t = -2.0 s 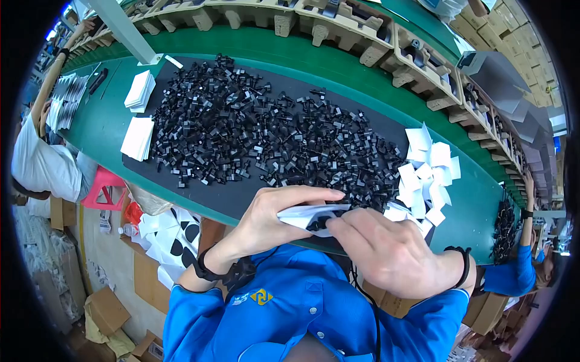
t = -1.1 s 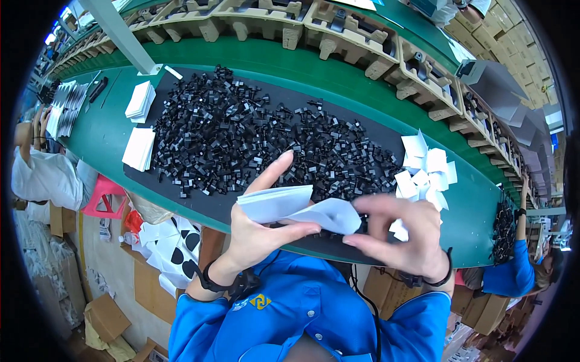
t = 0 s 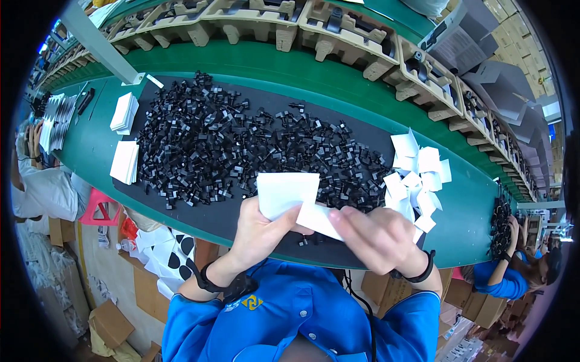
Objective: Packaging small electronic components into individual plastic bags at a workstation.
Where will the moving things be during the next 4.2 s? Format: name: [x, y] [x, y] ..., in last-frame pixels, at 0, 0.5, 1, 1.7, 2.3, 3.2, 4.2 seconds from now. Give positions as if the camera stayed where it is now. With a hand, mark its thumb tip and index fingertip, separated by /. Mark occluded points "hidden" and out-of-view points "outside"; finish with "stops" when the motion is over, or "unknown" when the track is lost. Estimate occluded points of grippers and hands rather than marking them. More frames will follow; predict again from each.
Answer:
stack of small white bags: [286, 193] [276, 203] [286, 207] [230, 178] [220, 164] [308, 215] [265, 220]
small white bag: [321, 220] [321, 232] [302, 224] [417, 51] hidden hidden hidden
left hand: [303, 212]/[306, 191] [310, 228]/[307, 205] [313, 227]/[310, 196] [225, 165]/[239, 164] [221, 158]/[237, 156] [313, 235]/[327, 216] [284, 233]/[289, 203]
right hand: [354, 222]/[340, 210] [345, 255]/[340, 232] [322, 228]/[327, 217] [423, 49]/[431, 57] [409, 50]/[419, 50] [334, 239]/[331, 219] [341, 139]/[328, 126]

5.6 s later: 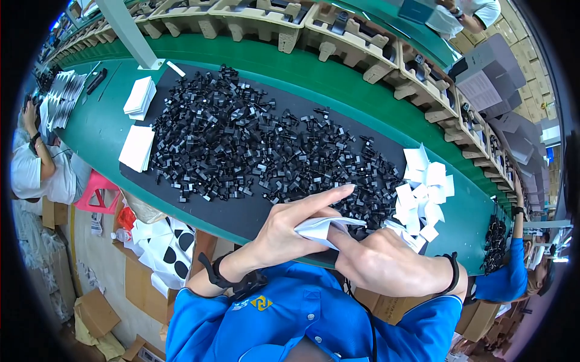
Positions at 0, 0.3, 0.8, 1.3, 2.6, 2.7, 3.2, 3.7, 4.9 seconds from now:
stack of small white bags: [328, 224] [308, 214] [302, 215] [307, 199] [223, 156] [241, 167] [225, 156] [249, 166] [317, 234]
small white bag: [319, 233] [322, 222] [343, 229] [337, 234] [427, 57] [413, 57] [404, 65] hidden hidden
left hand: [335, 241]/[341, 181] [322, 238]/[303, 161] [328, 238]/[316, 169] [319, 218]/[314, 171] [226, 153]/[241, 150] [231, 155]/[247, 156] [223, 146]/[235, 150] [250, 159]/[266, 157] [325, 267]/[335, 242]
right hand: [342, 261]/[328, 229] [349, 255]/[333, 226] [344, 244]/[350, 230] [364, 237]/[349, 227] [428, 64]/[432, 69] [421, 57]/[428, 63] [407, 68]/[415, 69] [395, 88]/[397, 69] [338, 260]/[322, 247]

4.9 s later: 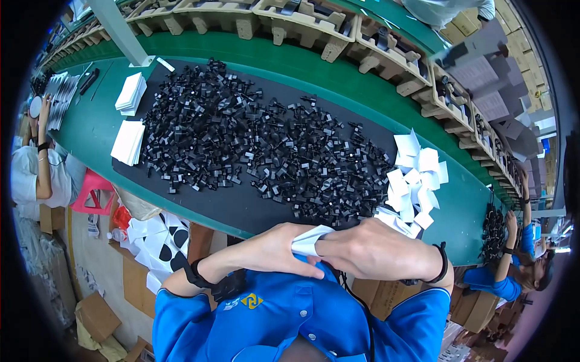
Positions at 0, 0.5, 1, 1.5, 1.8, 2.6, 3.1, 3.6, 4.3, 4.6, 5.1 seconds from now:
stack of small white bags: [311, 236] [260, 199] [276, 206] [257, 195] [274, 195] [300, 207] [265, 195] [285, 174] [294, 199] [291, 207] [200, 149]
small white bag: [309, 245] [261, 209] [280, 216] [258, 204] [278, 202] [293, 218] [305, 206] [316, 208] [309, 212] [313, 226] [388, 53]
small black plastic component: hidden hidden hidden [311, 158] [306, 202] hidden hidden hidden hidden hidden hidden
left hand: [320, 272]/[330, 244] [284, 221]/[287, 188] [292, 223]/[298, 194] [282, 218]/[284, 184] [286, 212]/[295, 181] [302, 221]/[318, 174] [298, 218]/[276, 149] [301, 198]/[294, 147] [316, 216]/[302, 151] [297, 204]/[303, 171] [205, 139]/[212, 127]
right hand: [333, 265]/[316, 251] [318, 171]/[317, 159] [329, 161]/[331, 153] [316, 160]/[317, 152] [329, 192]/[321, 182] [313, 230]/[304, 213] [318, 212]/[320, 176] [345, 208]/[330, 200] [329, 216]/[334, 208] [331, 209]/[341, 204] [385, 45]/[397, 48]

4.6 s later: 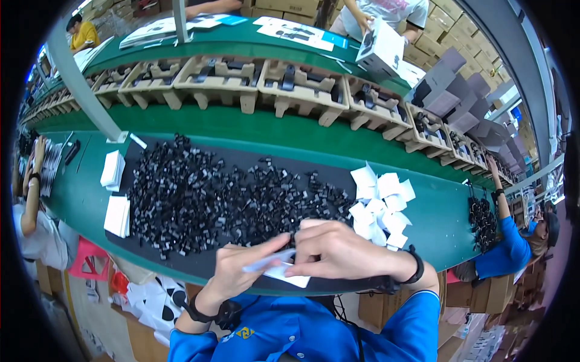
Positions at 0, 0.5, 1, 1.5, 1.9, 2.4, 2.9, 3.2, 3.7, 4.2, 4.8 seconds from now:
stack of small white bags: [267, 262] [187, 223] [187, 227] [255, 222] [280, 238] [286, 249] [277, 242] [289, 255] [250, 239] [269, 244] [279, 245]
small white bag: [290, 274] [341, 99] [349, 97] hidden hidden hidden hidden hidden hidden hidden hidden
small white bag: hidden hidden hidden hidden hidden hidden [269, 254] [284, 266] [247, 249] [270, 254] [280, 254]
left hand: [272, 258]/[272, 230] [189, 214]/[195, 203] [190, 218]/[195, 208] [263, 224]/[273, 212] [290, 249]/[300, 240] [291, 262]/[302, 246] [292, 267]/[294, 241] [298, 286]/[305, 259] [271, 260]/[266, 238] [285, 264]/[283, 235] [291, 264]/[291, 224]
right hand: [304, 257]/[311, 252] [337, 92]/[348, 92] [349, 90]/[357, 90] [273, 244]/[256, 197] [293, 261]/[280, 225] [313, 260]/[299, 241] [296, 263]/[287, 256] [301, 276]/[294, 274] [324, 208]/[314, 207] [323, 216]/[318, 209] [309, 269]/[297, 254]

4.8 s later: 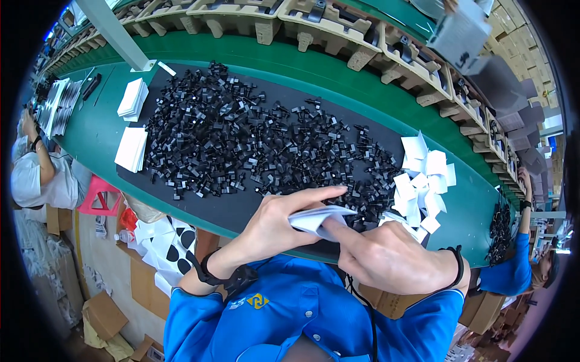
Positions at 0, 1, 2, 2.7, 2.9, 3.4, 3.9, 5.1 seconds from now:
stack of small white bags: [319, 214] [310, 190] [315, 191] [225, 151] [234, 156] [308, 176] [325, 231] [296, 187]
small white bag: [317, 226] [343, 223] [331, 219] [392, 48] hidden hidden hidden hidden
left hand: [327, 240]/[340, 192] [329, 216]/[319, 162] [323, 207]/[329, 168] [232, 147]/[242, 145] [237, 148]/[252, 149] [312, 188]/[325, 175] [326, 236]/[341, 214] [312, 208]/[311, 182]
right hand: [347, 253]/[338, 232] [358, 228]/[352, 211] [345, 213]/[351, 206] [388, 49]/[402, 48] [371, 55]/[377, 43] [315, 197]/[314, 162] [350, 253]/[349, 237] [346, 183]/[349, 166]

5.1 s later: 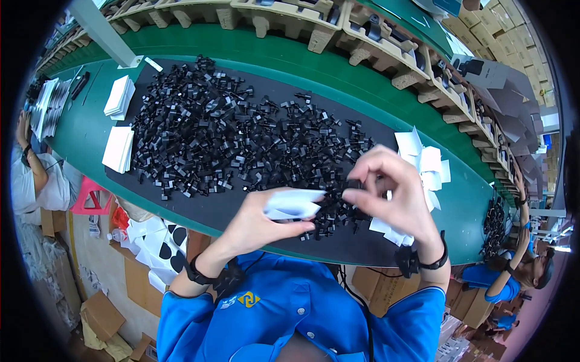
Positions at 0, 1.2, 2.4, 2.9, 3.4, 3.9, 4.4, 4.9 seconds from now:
stack of small white bags: [294, 199] [291, 216] [297, 191] [301, 231] [182, 132] [203, 143] [264, 148] [309, 184]
small white bag: [292, 210] [310, 234] [329, 224] [326, 233] [357, 80] [373, 35] hidden hidden
left hand: [310, 223]/[310, 193] [310, 237]/[319, 185] [318, 225]/[312, 164] [321, 236]/[330, 181] [204, 123]/[209, 118] [213, 140]/[220, 134] [268, 149]/[287, 148] [320, 190]/[334, 176]
right hand: [350, 197]/[354, 180] [330, 251]/[314, 231] [359, 237]/[351, 214] [336, 232]/[338, 224] [378, 85]/[381, 92] [375, 35]/[382, 34] [288, 170]/[279, 109] [328, 201]/[326, 171]

